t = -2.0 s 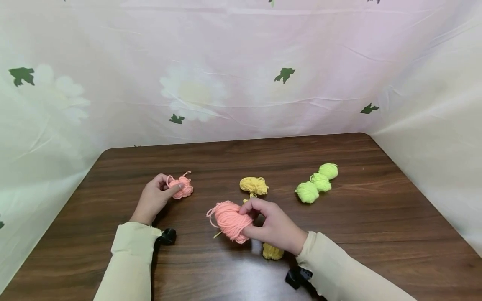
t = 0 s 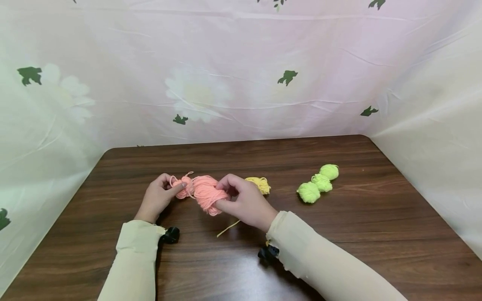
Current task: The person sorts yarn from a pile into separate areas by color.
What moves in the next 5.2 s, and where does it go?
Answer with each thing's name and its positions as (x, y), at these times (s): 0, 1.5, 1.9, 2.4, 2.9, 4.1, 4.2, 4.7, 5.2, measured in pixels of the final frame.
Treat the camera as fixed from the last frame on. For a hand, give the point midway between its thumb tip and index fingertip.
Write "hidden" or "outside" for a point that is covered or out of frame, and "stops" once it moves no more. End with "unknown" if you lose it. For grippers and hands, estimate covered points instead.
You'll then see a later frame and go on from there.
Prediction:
large pink yarn skein: (209, 195) (196, 187) (197, 188) (198, 192) (199, 194) (198, 196) (197, 196) (195, 199) (199, 200)
left hand: (181, 186) (182, 187) (182, 187) (181, 187) (181, 188) (183, 182) (182, 181) (179, 174) (183, 169)
right hand: (220, 199) (205, 193) (206, 194) (206, 197) (204, 200) (204, 202) (204, 200) (201, 195) (200, 196)

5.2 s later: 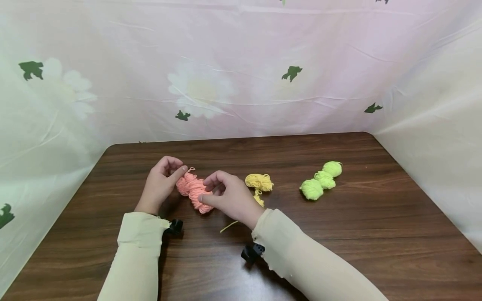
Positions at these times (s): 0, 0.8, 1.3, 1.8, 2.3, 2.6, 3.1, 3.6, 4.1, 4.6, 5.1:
left hand: (186, 165) (201, 170) (211, 173) (222, 177) (233, 182) (238, 184) (247, 189) (258, 193) (265, 197) (266, 200) (261, 202)
right hand: (204, 193) (205, 202) (216, 208) (226, 217) (237, 225) (243, 228) (248, 234) (249, 236) (251, 237) (253, 233) (253, 233)

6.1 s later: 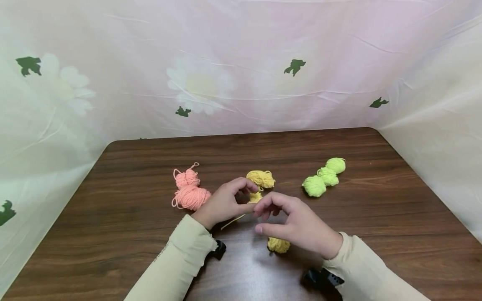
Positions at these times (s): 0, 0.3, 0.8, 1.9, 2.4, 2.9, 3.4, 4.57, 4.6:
small yellow yarn ball with loose strand: (255, 198) (255, 198) (255, 203) (256, 198) (257, 200) (260, 199) (259, 192) (250, 172) (250, 172)
small yellow yarn bundle: (279, 245) (279, 245) (279, 245) (275, 233) (275, 231) (277, 230) stops
left hand: (262, 201) (264, 202) (263, 203) (265, 203) (264, 207) (265, 206) (263, 200) (253, 177) (252, 177)
right hand: (259, 224) (263, 226) (272, 223) (279, 243) stops

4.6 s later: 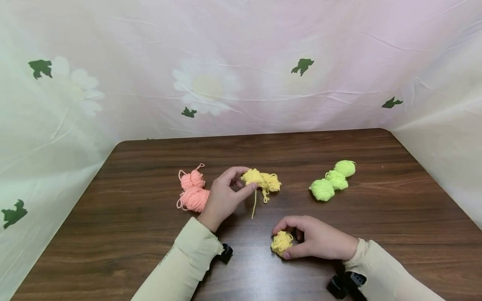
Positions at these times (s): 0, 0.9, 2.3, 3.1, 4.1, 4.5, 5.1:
small yellow yarn ball with loose strand: (252, 177) (243, 164) (248, 171) (248, 182) (251, 186) stops
left hand: (258, 179) (248, 165) (251, 173) (252, 184) (255, 189) stops

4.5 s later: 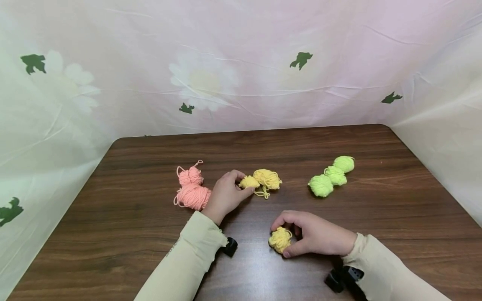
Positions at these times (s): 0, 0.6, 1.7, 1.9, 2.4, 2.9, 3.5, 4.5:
small yellow yarn bundle: (280, 240) (280, 238) (278, 236) (276, 231) (273, 223) (271, 212) (269, 201) (262, 192)
right hand: (281, 246) (283, 244) (283, 239) (282, 235) (280, 226) (280, 216) (279, 206) (271, 197)

